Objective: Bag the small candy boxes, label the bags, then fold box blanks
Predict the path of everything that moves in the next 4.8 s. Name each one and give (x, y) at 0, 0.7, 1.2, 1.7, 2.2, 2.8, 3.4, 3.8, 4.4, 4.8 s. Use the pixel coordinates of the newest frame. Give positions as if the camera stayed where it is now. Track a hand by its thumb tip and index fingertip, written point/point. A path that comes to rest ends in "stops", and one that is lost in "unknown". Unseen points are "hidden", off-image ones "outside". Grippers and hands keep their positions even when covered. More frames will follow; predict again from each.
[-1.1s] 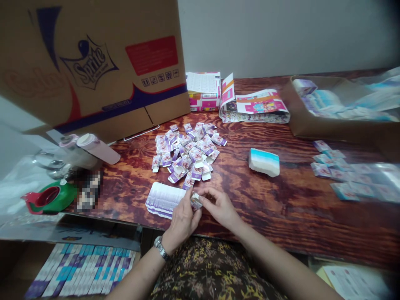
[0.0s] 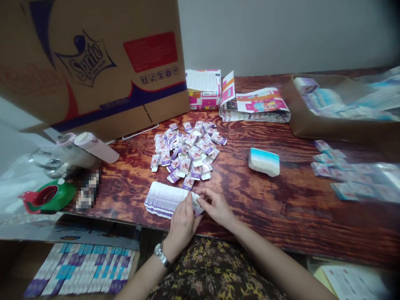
small purple and white box: hidden hidden hidden (191, 208) (192, 202) (191, 199) (192, 201) (186, 165) hidden hidden
small purple and white box: hidden hidden hidden hidden hidden hidden hidden (186, 208) (187, 199) (194, 201)
left hand: (199, 214)/(192, 194) (196, 208)/(195, 195) (196, 208)/(191, 188) (198, 167)/(182, 144) (196, 214)/(188, 191) (192, 207)/(187, 191) (193, 208)/(188, 190) (194, 172)/(180, 151) (185, 207)/(181, 192) (193, 211)/(189, 192)
right hand: (199, 199)/(196, 194) (202, 208)/(196, 203) (201, 199)/(195, 196) (196, 196)/(197, 178) (198, 198)/(193, 189) (199, 205)/(195, 197) (198, 199)/(192, 195) (200, 192)/(199, 178) (190, 202)/(188, 187) (198, 198)/(192, 190)

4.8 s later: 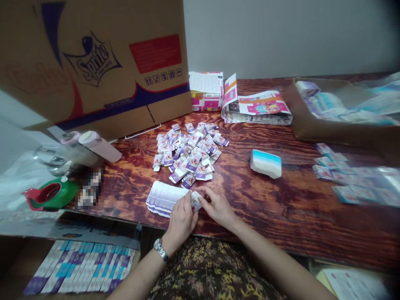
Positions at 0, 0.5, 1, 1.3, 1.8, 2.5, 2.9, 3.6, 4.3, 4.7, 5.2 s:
left hand: (195, 210)/(191, 191) (194, 212)/(196, 193) (195, 206)/(191, 190) (195, 209)/(197, 196) (195, 198)/(190, 177) (190, 206)/(183, 187) (192, 209)/(192, 193) (195, 207)/(193, 188) (200, 174)/(187, 151) (201, 211)/(193, 189) (198, 212)/(196, 196)
right hand: (201, 197)/(195, 190) (202, 202)/(196, 193) (203, 205)/(198, 199) (204, 196)/(198, 191) (200, 201)/(194, 188) (194, 197)/(191, 186) (200, 195)/(196, 188) (201, 194)/(197, 192) (194, 208)/(192, 187) (201, 196)/(198, 188) (204, 196)/(197, 191)

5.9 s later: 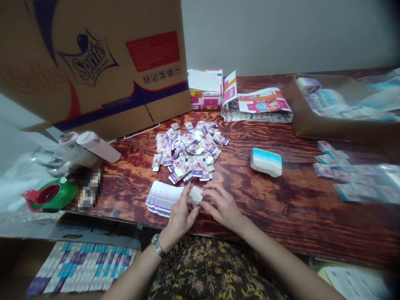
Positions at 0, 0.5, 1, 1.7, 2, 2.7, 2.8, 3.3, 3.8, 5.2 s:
fanned stack of purple box blanks: (164, 199) (164, 199) (164, 199) (174, 202) (189, 205) (180, 206) stops
small purple and white box: hidden hidden hidden (190, 208) (208, 210) (217, 208) (217, 206) (214, 200) (214, 203) hidden
left hand: (196, 206)/(190, 185) (197, 208)/(195, 190) (200, 180)/(184, 157) (184, 209)/(178, 190) (201, 214)/(192, 192) (219, 222)/(210, 194) (217, 218)/(212, 194) (215, 209)/(212, 190) (212, 209)/(207, 186) (214, 217)/(208, 193)
right hand: (203, 201)/(200, 194) (203, 194)/(199, 191) (206, 190)/(203, 175) (191, 208)/(188, 191) (210, 208)/(207, 193) (221, 199)/(216, 196) (221, 200)/(216, 197) (224, 209)/(218, 202) (220, 200)/(215, 197) (218, 205)/(213, 192)

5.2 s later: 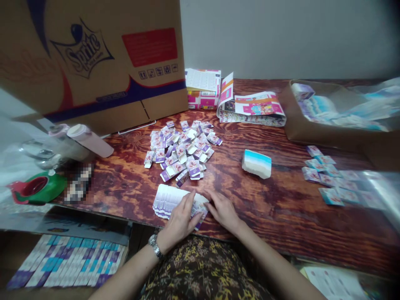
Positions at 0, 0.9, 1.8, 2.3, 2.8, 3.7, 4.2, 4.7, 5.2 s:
small purple and white box: hidden hidden (196, 212) (197, 205) (198, 203) (198, 201) hidden hidden hidden
small purple and white box: hidden hidden hidden hidden hidden hidden (193, 213) (198, 204) (195, 199)
left hand: (201, 215)/(197, 191) (201, 211)/(202, 200) (198, 169)/(180, 145) (199, 214)/(193, 191) (195, 212)/(195, 194) (197, 209)/(194, 187) (197, 176)/(186, 154) (201, 215)/(194, 191) (195, 209)/(191, 190)
right hand: (206, 203)/(203, 190) (208, 205)/(202, 204) (200, 204)/(201, 181) (204, 201)/(200, 190) (207, 200)/(203, 192) (203, 202)/(197, 196) (192, 212)/(193, 185) (202, 200)/(199, 189) (203, 207)/(199, 198)

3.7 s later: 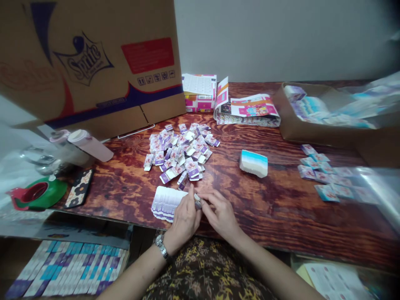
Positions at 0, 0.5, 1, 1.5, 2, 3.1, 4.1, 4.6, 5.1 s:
small purple and white box: hidden (192, 213) (197, 204) (194, 199) (196, 202) hidden hidden hidden hidden
left hand: (196, 209)/(193, 187) (196, 176)/(184, 155) (201, 215)/(193, 191) (194, 209)/(191, 191) (195, 210)/(194, 192) (191, 208)/(186, 190) (192, 210)/(188, 190) (194, 210)/(193, 194) (192, 206)/(186, 184)
right hand: (202, 202)/(196, 196) (192, 213)/(192, 186) (201, 201)/(198, 190) (203, 206)/(198, 198) (202, 198)/(197, 193) (195, 204)/(191, 188) (201, 198)/(198, 190) (201, 195)/(196, 192) (197, 206)/(188, 195)

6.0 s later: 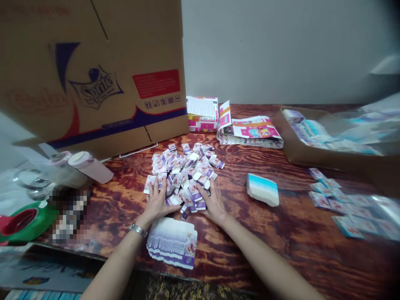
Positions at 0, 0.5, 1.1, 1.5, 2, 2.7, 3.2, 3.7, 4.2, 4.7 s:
pile of small purple and white boxes: (184, 175) (180, 152) (181, 154) (182, 152) (183, 163) stops
few small purple and white boxes: hidden (189, 194) (194, 193) (182, 168) hidden hidden hidden hidden hidden hidden
small purple and white box: (191, 247) (191, 247) (191, 247) (191, 247) (189, 238) (190, 245) (193, 234) (194, 238) (194, 236) hidden
left hand: (179, 205)/(165, 177) (177, 172)/(159, 156) (190, 199)/(190, 185) (181, 175)/(173, 158) (185, 240)/(183, 223) (186, 243)/(182, 225) (192, 246)/(189, 223) (196, 248)/(194, 233) (196, 248)/(189, 220) (195, 189)/(176, 165)
right hand: (197, 207)/(198, 185) (192, 175)/(188, 158) (195, 209)/(196, 187) (185, 177)/(189, 157) (189, 247)/(189, 215) (197, 233)/(192, 219) (202, 235)/(199, 222) (203, 244)/(198, 243) (200, 240)/(193, 236) (189, 243)/(190, 212)

